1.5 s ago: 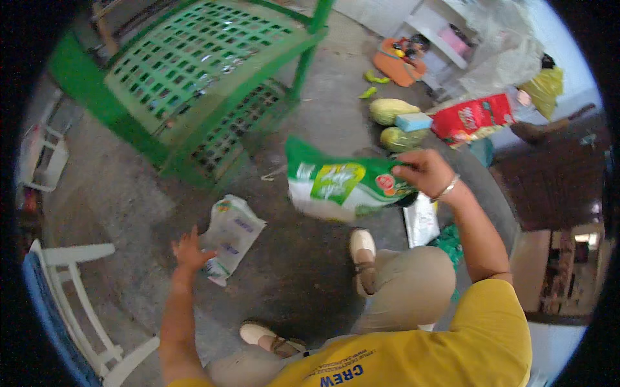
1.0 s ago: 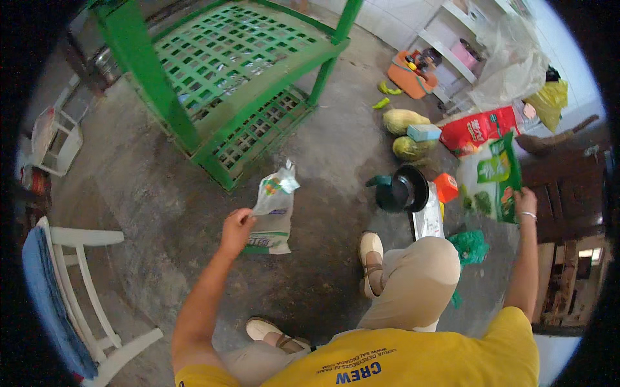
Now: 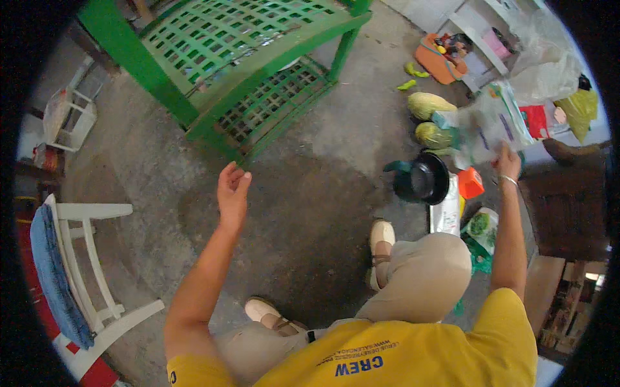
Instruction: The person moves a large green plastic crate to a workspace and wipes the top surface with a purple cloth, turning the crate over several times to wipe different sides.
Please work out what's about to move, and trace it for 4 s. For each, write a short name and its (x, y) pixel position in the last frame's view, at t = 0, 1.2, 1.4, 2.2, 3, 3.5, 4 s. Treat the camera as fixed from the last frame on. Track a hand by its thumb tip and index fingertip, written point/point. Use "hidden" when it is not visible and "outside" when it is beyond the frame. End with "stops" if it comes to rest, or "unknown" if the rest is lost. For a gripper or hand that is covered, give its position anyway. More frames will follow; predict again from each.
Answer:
green plastic tiered crate rack: (237, 58) (227, 22) (228, 16) (169, 58) outside (262, 50) (211, 68)
translucent white printed plastic bag: (489, 124) (470, 159) stops
round perforated metal steamer plate: (257, 53) (257, 53) (257, 53) (257, 53) (267, 114) (491, 160) (482, 193)
left hand: (250, 179)/(237, 167) (174, 159)/(166, 156) (152, 164)/(144, 160) (139, 226)/(127, 213) (211, 208)/(186, 190) (196, 210)/(179, 193) (174, 233)/(157, 223)
right hand: (501, 142)/(496, 152) (343, 84)/(359, 61) (322, 94)/(325, 72) (255, 198)/(247, 193) (290, 117)/(294, 124) (511, 179)/(511, 181) (444, 184)/(435, 190)

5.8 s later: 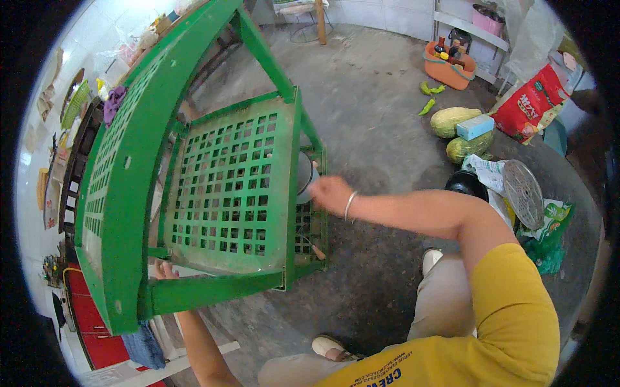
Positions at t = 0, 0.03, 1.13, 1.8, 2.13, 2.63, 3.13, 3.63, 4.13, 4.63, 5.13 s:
green plastic tiered crate rack: (208, 184) (211, 184) (202, 176) (212, 182) (210, 195) (205, 192) (189, 188) (189, 188) (200, 142) (231, 131) (225, 142)
blue pot with glass lid: (303, 177) (303, 177) (301, 180) (396, 187) (400, 199) stops
wooden-handled utensil: (316, 251) (316, 251) (316, 251) (316, 251) (316, 251) (314, 250) (382, 160) (429, 141) stops
left hand: (165, 263)/(161, 259) (168, 264)/(163, 260) (201, 289)/(203, 275) (203, 286)/(203, 268) (221, 293)/(223, 270) (227, 298)/(228, 275) (285, 284)/(259, 264) (225, 271)/(217, 274) (223, 231)/(216, 226) (197, 178)/(199, 176) (171, 209)/(179, 204)
right hand: (311, 189)/(316, 197) (319, 175)/(323, 183) (313, 177)/(313, 167) (422, 187)/(419, 176) (407, 180)/(405, 168) (318, 257)/(327, 259) (372, 157)/(371, 169) (291, 147)/(303, 158) (301, 143)/(307, 150) (280, 113)/(287, 124) (281, 128)/(301, 125)

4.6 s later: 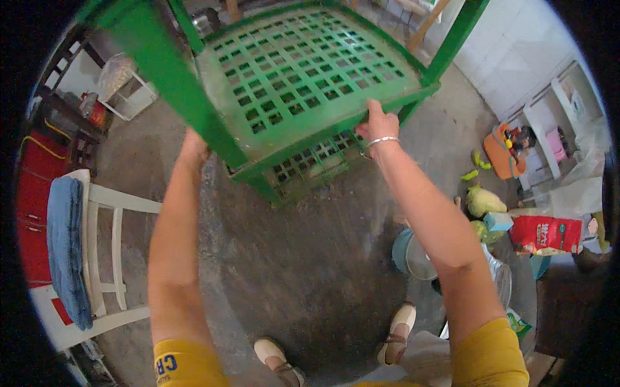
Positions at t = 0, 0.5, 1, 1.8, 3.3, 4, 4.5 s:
green plastic tiered crate rack: (291, 77) (277, 86) (291, 33) (291, 33) (294, 50) (304, 46) (313, 39)
left hand: (216, 110)/(218, 109) (161, 139)/(175, 135) unknown
right hand: (369, 100)/(365, 115) (367, 120)/(378, 126) unknown

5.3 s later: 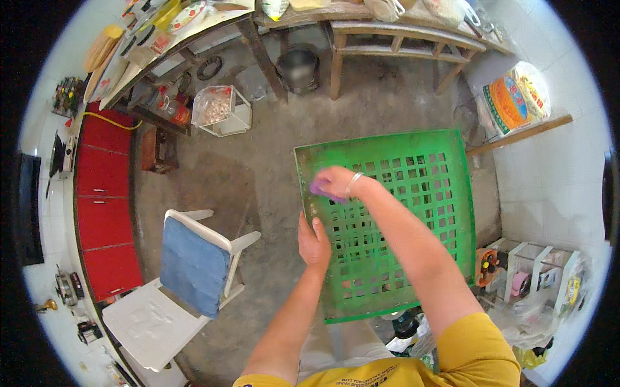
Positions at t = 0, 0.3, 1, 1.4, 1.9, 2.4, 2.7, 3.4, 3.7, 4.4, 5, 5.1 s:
green plastic tiered crate rack: (390, 223) (391, 223) (390, 224) (390, 224) (388, 222) (390, 225) (388, 221) (386, 223) (393, 224) (398, 222) (405, 217) (405, 221)
purple cloth: (326, 189) (327, 170) (333, 226) (320, 183) (320, 194) (328, 266) (332, 255) (362, 294) (385, 291) (384, 291) (387, 299) (389, 296)
left hand: (318, 219)/(302, 213) (318, 218)/(304, 212) (297, 217)/(307, 207) (303, 215)/(307, 217) (302, 216)/(306, 216) (295, 215)/(311, 212) (296, 191)/(302, 192) (310, 190)/(312, 193) (307, 189)/(310, 194) (301, 185)/(305, 191) (300, 182)/(290, 182) (302, 157)/(296, 152)
right hand: (323, 191)/(321, 194) (327, 167)/(324, 156) (337, 230)/(327, 223) (337, 190)/(329, 169) (326, 195)/(321, 179) (338, 282)/(329, 276) (338, 260)/(333, 250) (378, 310)/(380, 301) (375, 308)/(381, 299) (365, 297)/(382, 293) (380, 306)/(403, 315) (376, 298)/(401, 308)

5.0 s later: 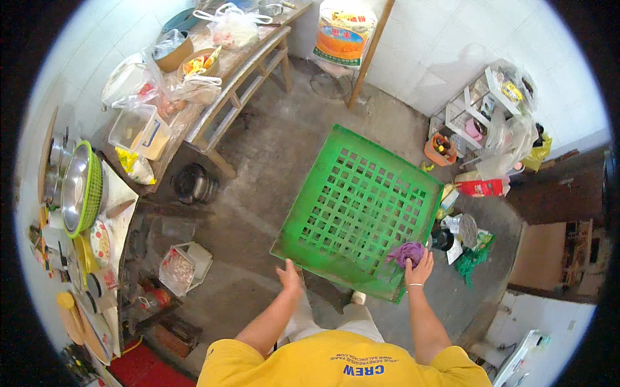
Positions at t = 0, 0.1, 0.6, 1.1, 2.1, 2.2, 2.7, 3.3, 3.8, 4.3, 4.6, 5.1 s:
green plastic tiered crate rack: (360, 208) (363, 211) (363, 212) (372, 215) (371, 212) (372, 215) (369, 211) (367, 214) (375, 222) stops
left hand: (287, 259)/(280, 264) (270, 247)/(262, 247) (275, 230)/(278, 234) (286, 240)/(289, 241) (311, 250)/(313, 253) (311, 250)/(314, 253) (307, 251)/(308, 254) (304, 250)/(308, 253) (288, 222)/(286, 219) (327, 190)/(325, 183) (332, 186)/(332, 186) (311, 187)/(311, 189)
right hand: (408, 260)/(426, 248) (401, 260)/(419, 248) (333, 264)/(331, 262) (303, 234)/(305, 235) (287, 246)/(293, 246) (290, 247)/(295, 246) (286, 230)/(299, 232) (287, 236)/(299, 237) (373, 230)/(391, 221) (366, 213)/(386, 204) (364, 210)/(385, 203) (370, 212)/(389, 204)

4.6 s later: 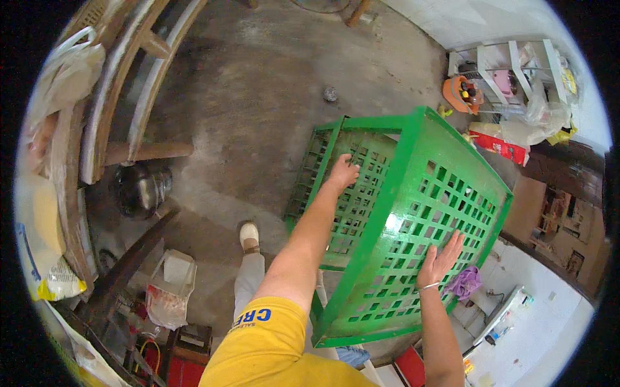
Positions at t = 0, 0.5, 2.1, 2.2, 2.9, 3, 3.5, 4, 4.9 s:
green plastic tiered crate rack: (412, 224) (413, 217) (411, 216) (414, 217) (405, 227) (407, 230) (406, 234) (399, 235) (402, 236)
left hand: (356, 164)/(352, 159) (339, 192)/(337, 192) (346, 282)/(334, 261) (346, 279)/(331, 261) (345, 305)/(331, 284) (345, 303)/(333, 282) (279, 265)/(279, 268) (309, 248)/(300, 239) (319, 239)/(302, 232)
right hand: (433, 246)/(459, 232) (435, 241)/(459, 229) (438, 251)/(462, 241) (440, 294)/(460, 290) (380, 322)/(361, 306) (383, 326)/(365, 307) (316, 304)/(310, 297) (320, 283)/(305, 280) (306, 283)/(302, 290)

